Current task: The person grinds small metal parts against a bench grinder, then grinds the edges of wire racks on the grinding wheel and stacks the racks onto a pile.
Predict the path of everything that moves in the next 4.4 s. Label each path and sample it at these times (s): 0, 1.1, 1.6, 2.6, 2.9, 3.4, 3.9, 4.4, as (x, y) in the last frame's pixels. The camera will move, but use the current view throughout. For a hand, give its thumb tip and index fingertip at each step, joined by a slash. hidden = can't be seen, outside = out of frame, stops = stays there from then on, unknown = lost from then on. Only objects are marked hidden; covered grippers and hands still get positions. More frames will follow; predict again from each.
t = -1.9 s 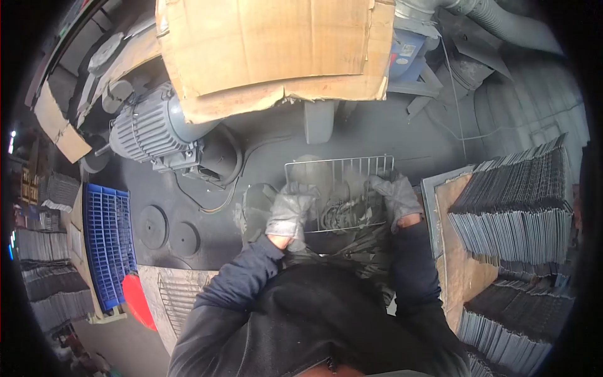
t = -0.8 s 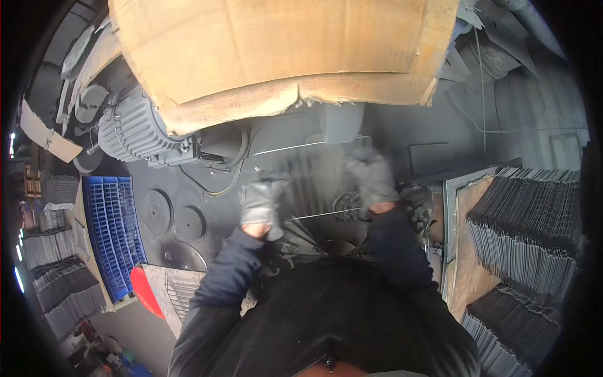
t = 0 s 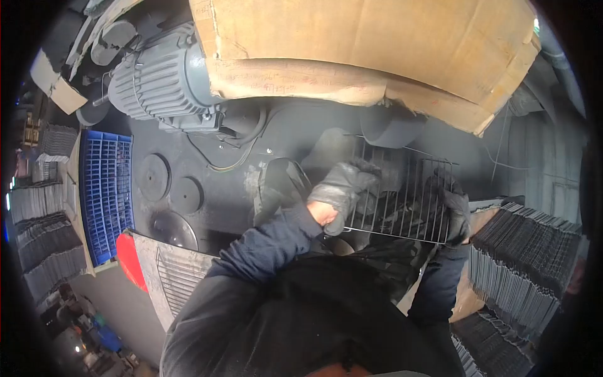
metal wire rack: (399, 193) (438, 277) (446, 300) (414, 247) (367, 198) (463, 233) hidden hidden
left hand: (365, 184)/(371, 177) (401, 257)/(412, 255) (413, 287)/(422, 266) (376, 236)/(372, 222) (333, 190)/(331, 183) (421, 220)/(425, 210) (421, 274)/(425, 260) (415, 288)/(418, 270)
right hand: (439, 186)/(428, 171) (473, 299)/(483, 275) (474, 311)/(480, 301) (452, 256)/(458, 244) (410, 193)/(409, 195) (511, 246)/(509, 238) unknown

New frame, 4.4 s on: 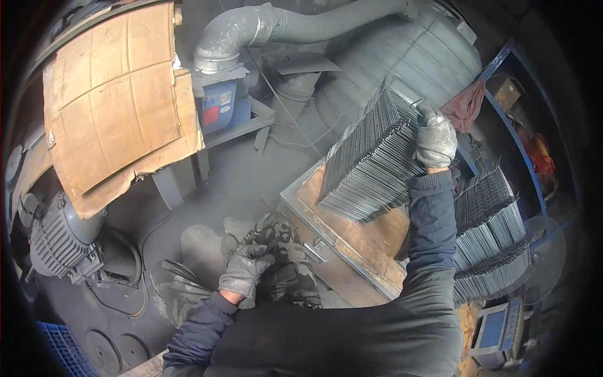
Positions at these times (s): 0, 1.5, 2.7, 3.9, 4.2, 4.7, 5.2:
metal wire rack: hidden outside outside hidden hidden hidden (222, 246)
left hand: (273, 260)/(267, 249) outside outside (132, 200)/(122, 168) (142, 205)/(128, 165) (165, 224)/(136, 180) (213, 248)/(203, 209)
right hand: (427, 120)/(422, 108) (205, 253)/(193, 236) (240, 300)/(230, 284) (56, 295)/(43, 282) unknown

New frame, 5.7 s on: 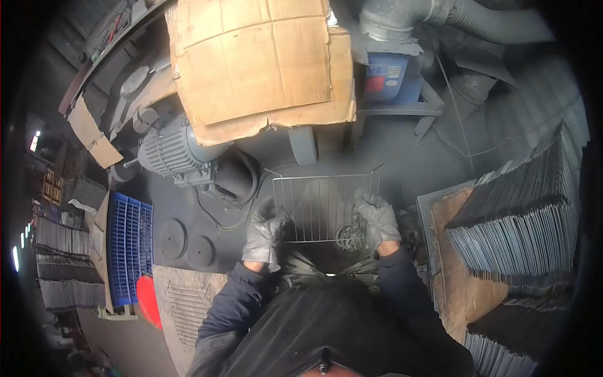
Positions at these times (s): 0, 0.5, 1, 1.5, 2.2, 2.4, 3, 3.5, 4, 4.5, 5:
metal wire rack: (322, 208) (344, 194) (331, 191) (340, 192) (321, 193) (289, 199) (289, 197) (286, 193) (288, 188) (274, 227) (321, 199)
left hand: (284, 216)/(278, 202) (317, 195)/(316, 190) (303, 189)/(300, 186) (310, 190)/(309, 186) (292, 194)/(294, 191) (268, 200)/(271, 201) (267, 202)/(270, 203) (260, 190)/(267, 188) (259, 190)/(266, 183) (250, 228)/(254, 218) (286, 218)/(278, 200)
right hand: (354, 203)/(359, 204) (371, 182)/(371, 185) (357, 176)/(361, 177) (361, 175)/(365, 180) (344, 176)/(347, 176) (312, 179)/(316, 179) (313, 173)/(314, 173) (329, 180)/(326, 171) (317, 183)/(315, 174) (295, 208)/(310, 181) (359, 209)/(359, 198)

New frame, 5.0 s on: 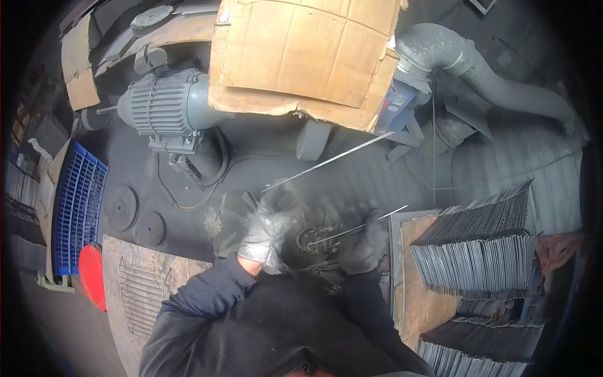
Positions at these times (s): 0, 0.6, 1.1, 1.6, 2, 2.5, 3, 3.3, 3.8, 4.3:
metal wire rack: (334, 196) (317, 207) (314, 193) (322, 193) (297, 186) (286, 187) (278, 190) (322, 192) (278, 180) (302, 181)
left hand: (294, 208)/(285, 187) (291, 196)/(290, 192) (286, 179)/(283, 179) (293, 179)/(290, 179) (270, 178)/(270, 178) (263, 180)/(263, 181) (250, 196)/(250, 195) (289, 197)/(293, 194) (247, 190)/(250, 186) (267, 187)/(270, 184)
right hand: (370, 212)/(368, 202) (346, 199)/(343, 200) (339, 186)/(340, 183) (347, 184)/(348, 184) (324, 176)/(328, 170) (318, 172)/(318, 173) (307, 170)/(308, 173) (351, 189)/(352, 177) (326, 176)/(314, 169) (332, 185)/(327, 179)

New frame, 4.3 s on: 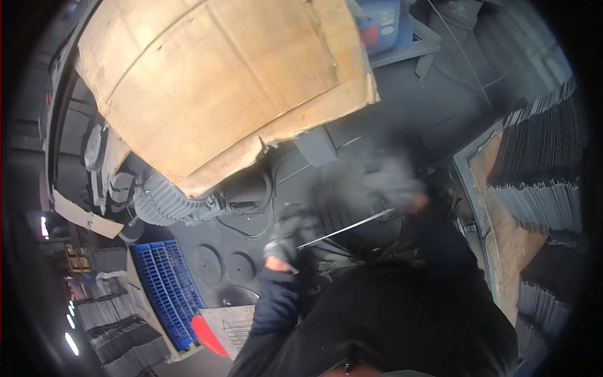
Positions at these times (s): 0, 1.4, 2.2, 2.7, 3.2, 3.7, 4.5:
metal wire rack: (332, 193) (349, 256) (344, 191) (348, 188) (400, 231) hidden hidden
left hand: (301, 219)/(304, 208) (304, 267)/(297, 252) (319, 207)/(320, 206) (326, 207)/(323, 202) (334, 258)/(310, 237) (378, 250)/(370, 230) (380, 252)/(375, 235)
right hand: (365, 185)/(358, 177) (388, 253)/(388, 238) (368, 169)/(370, 168) (376, 168)/(374, 165) (476, 215)/(480, 191) unknown

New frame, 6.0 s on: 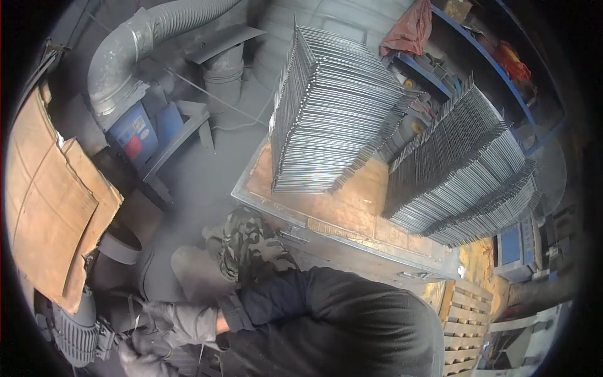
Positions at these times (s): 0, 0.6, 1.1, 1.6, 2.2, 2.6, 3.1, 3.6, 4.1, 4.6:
metal wire rack: (174, 344) (179, 263) (175, 280) (171, 281) (158, 282) (170, 274) (180, 252) (160, 328) (162, 263) (184, 250)
left hand: (162, 301)/(153, 290) (152, 282)/(151, 281) (149, 300)/(150, 298) (145, 298)/(147, 297) (151, 303)/(153, 300) (143, 303)/(144, 294) (154, 285)/(153, 272) (132, 365)/(127, 360) (160, 315)/(142, 307) (157, 270)/(154, 272)
right hand: (165, 332)/(151, 319) (167, 244)/(169, 241) (157, 255)/(158, 253) (161, 257)/(163, 252) (163, 248)/(163, 243) (166, 257)/(163, 250) (181, 232)/(176, 223) (119, 320)/(108, 303) (169, 276)/(164, 264) (179, 227)/(182, 223)

